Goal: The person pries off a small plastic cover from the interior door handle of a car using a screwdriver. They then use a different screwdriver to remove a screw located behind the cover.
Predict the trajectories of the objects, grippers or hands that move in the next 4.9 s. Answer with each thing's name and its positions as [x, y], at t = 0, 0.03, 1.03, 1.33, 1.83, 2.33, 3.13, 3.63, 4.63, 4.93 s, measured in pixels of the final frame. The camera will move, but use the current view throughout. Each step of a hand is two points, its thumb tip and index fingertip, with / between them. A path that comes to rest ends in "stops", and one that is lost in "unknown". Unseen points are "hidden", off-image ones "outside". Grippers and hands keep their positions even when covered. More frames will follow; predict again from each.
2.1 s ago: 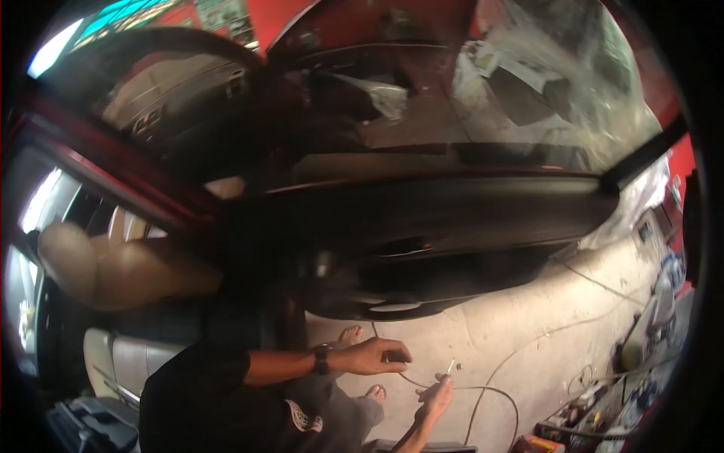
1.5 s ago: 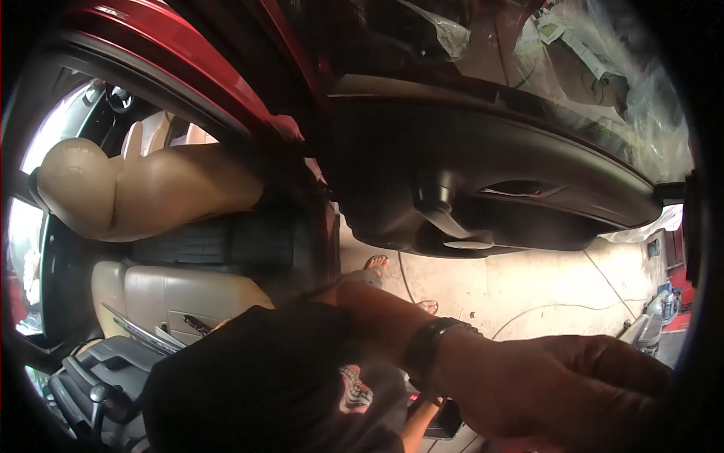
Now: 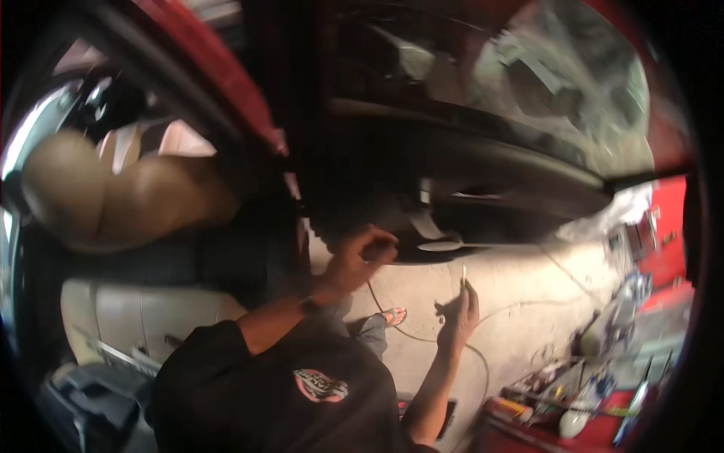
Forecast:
small green-handled screwdriver: [464, 283] [465, 277] [433, 262] [435, 264] [438, 264] [438, 260] [461, 246] [469, 202] [469, 184] [469, 189]
left hand: [394, 254]/[394, 244] [395, 247]/[394, 237] [460, 221]/[450, 164] [462, 223]/[455, 162] [463, 222]/[458, 162] [453, 225]/[458, 161] [445, 225]/[454, 161] [446, 216]/[465, 172] [450, 207]/[464, 176] [433, 176]/[444, 161]
right hand: [465, 291]/[462, 281] [467, 286]/[463, 275] [437, 266]/[430, 255] [438, 272]/[430, 261] [442, 269]/[436, 258] [441, 267]/[435, 257] [463, 253]/[460, 241] [473, 205]/[468, 195] [468, 185]/[465, 186] [469, 186]/[471, 187]

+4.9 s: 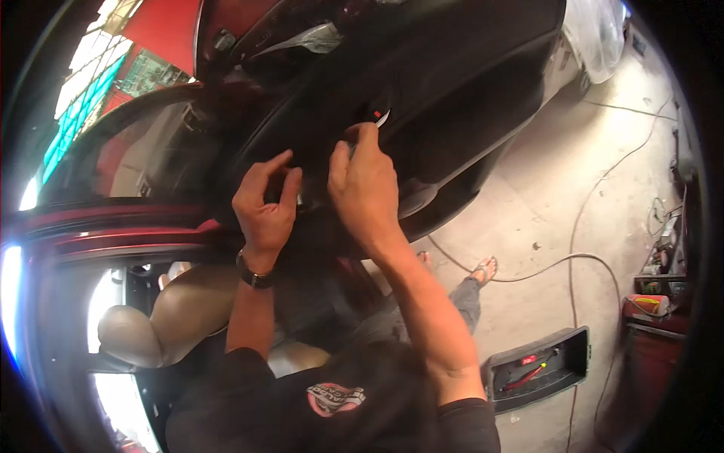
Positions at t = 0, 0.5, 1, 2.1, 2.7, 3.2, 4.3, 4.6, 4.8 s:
small green-handled screwdriver: [350, 144] [364, 147] [362, 152] [356, 153] hidden hidden [349, 159] [338, 153] [334, 144]
left hand: [295, 173]/[288, 153] [331, 192]/[323, 188] [327, 190]/[322, 191] [330, 191]/[323, 192] [328, 194]/[322, 194] [330, 193]/[324, 193] [311, 195]/[306, 193] stops
right hand: [341, 144]/[355, 137] [352, 143]/[363, 139] [351, 144]/[362, 138] [348, 149]/[358, 147] [345, 147]/[354, 146] [353, 150]/[353, 139] [345, 173]/[351, 156] [336, 165]/[341, 148] [330, 166]/[337, 148]

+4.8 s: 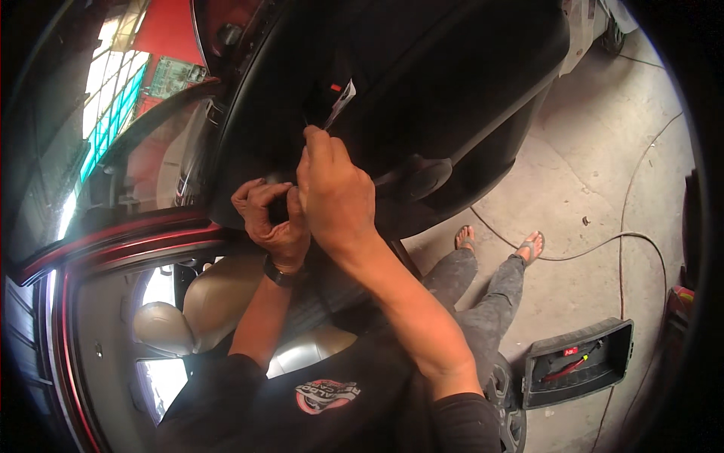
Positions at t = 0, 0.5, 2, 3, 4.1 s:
small green-handled screwdriver: [307, 130] [309, 129] [314, 134] [349, 132] [351, 113]
left hand: [295, 189]/[287, 188] [295, 190]/[287, 190] [292, 188]/[288, 188] [317, 188]/[307, 193] [328, 190]/[314, 194]
right hand: [306, 156]/[311, 134] [311, 155]/[314, 137] [316, 148]/[320, 134] [335, 127]/[342, 118] [334, 112]/[351, 109]

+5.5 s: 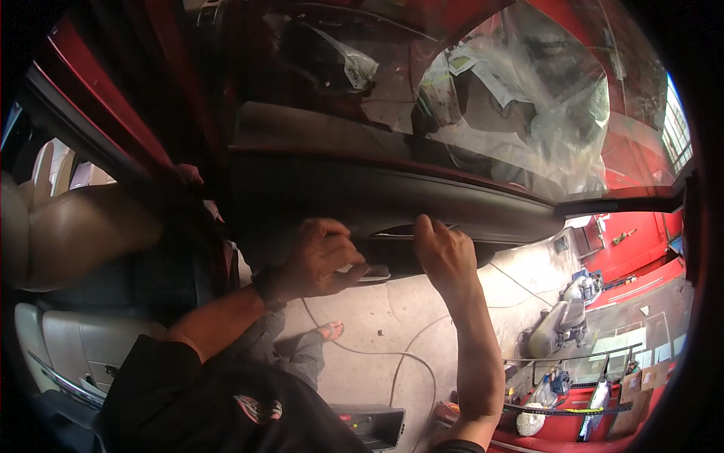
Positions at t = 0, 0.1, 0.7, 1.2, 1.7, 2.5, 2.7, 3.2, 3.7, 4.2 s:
small green-handled screwdriver: hidden hidden [371, 243] [365, 239] [366, 225] [376, 279] [374, 275] [373, 231] [377, 224] [381, 218]
left hand: [359, 266]/[358, 264] [357, 265]/[356, 264] [337, 245]/[338, 246] [329, 232]/[331, 231] [326, 228]/[329, 225] [364, 231]/[385, 185] [362, 235]/[381, 187] [365, 237]/[374, 206] [371, 239]/[376, 219] [370, 240]/[363, 230]
right hand: [425, 236]/[428, 233] [422, 234]/[427, 233] [363, 250]/[378, 235] [356, 243]/[370, 235] [362, 230]/[366, 224] [374, 282]/[379, 274] [372, 279]/[376, 271] [375, 234]/[373, 227] [378, 227]/[375, 220] [380, 222]/[377, 219]

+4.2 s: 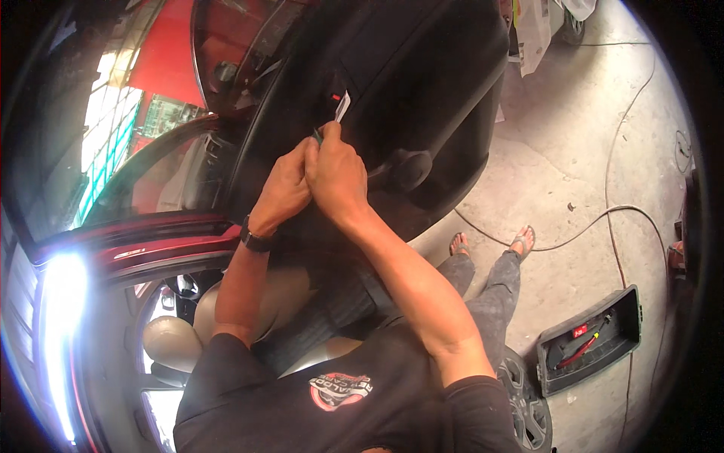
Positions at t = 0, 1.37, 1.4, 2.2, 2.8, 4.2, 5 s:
small green-handled screwdriver: [318, 137] hidden hidden [338, 125] hidden [338, 143] [332, 146]
left hand: [325, 158]/[322, 157] [315, 151]/[331, 150] [315, 150]/[330, 147] [318, 146]/[326, 128] [329, 150]/[333, 127] [325, 170]/[318, 137] [329, 174]/[318, 138]
right hand: [312, 141]/[325, 137] [312, 135]/[330, 132] [313, 134]/[330, 131] [327, 122]/[338, 117] [349, 127]/[356, 124] [328, 131]/[334, 147] [327, 141]/[332, 148]

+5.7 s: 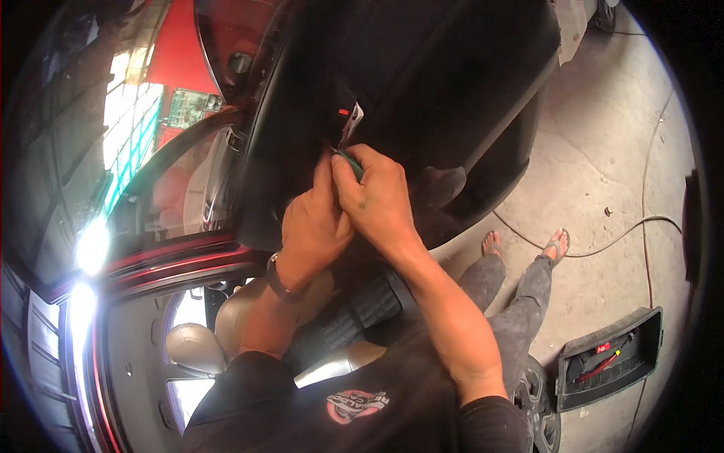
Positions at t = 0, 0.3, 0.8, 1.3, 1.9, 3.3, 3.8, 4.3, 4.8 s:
small green-handled screwdriver: [347, 160] [343, 155] [333, 148] [350, 162] [345, 161] [322, 154] [321, 162] [327, 170] [322, 172]
left hand: [355, 201]/[323, 146] [357, 200]/[328, 151] [359, 199]/[334, 156] [344, 193]/[336, 155] [326, 183]/[328, 152] [309, 183]/[315, 163] [311, 207]/[314, 184] [328, 186]/[323, 158] [316, 180]/[321, 181]
right hand: [339, 159]/[345, 164] [334, 154]/[346, 163] [327, 153]/[343, 148] [336, 155]/[350, 149] [339, 153]/[345, 152] [325, 155]/[332, 177] [309, 160]/[327, 182] [336, 204]/[342, 171] [321, 197]/[327, 172]

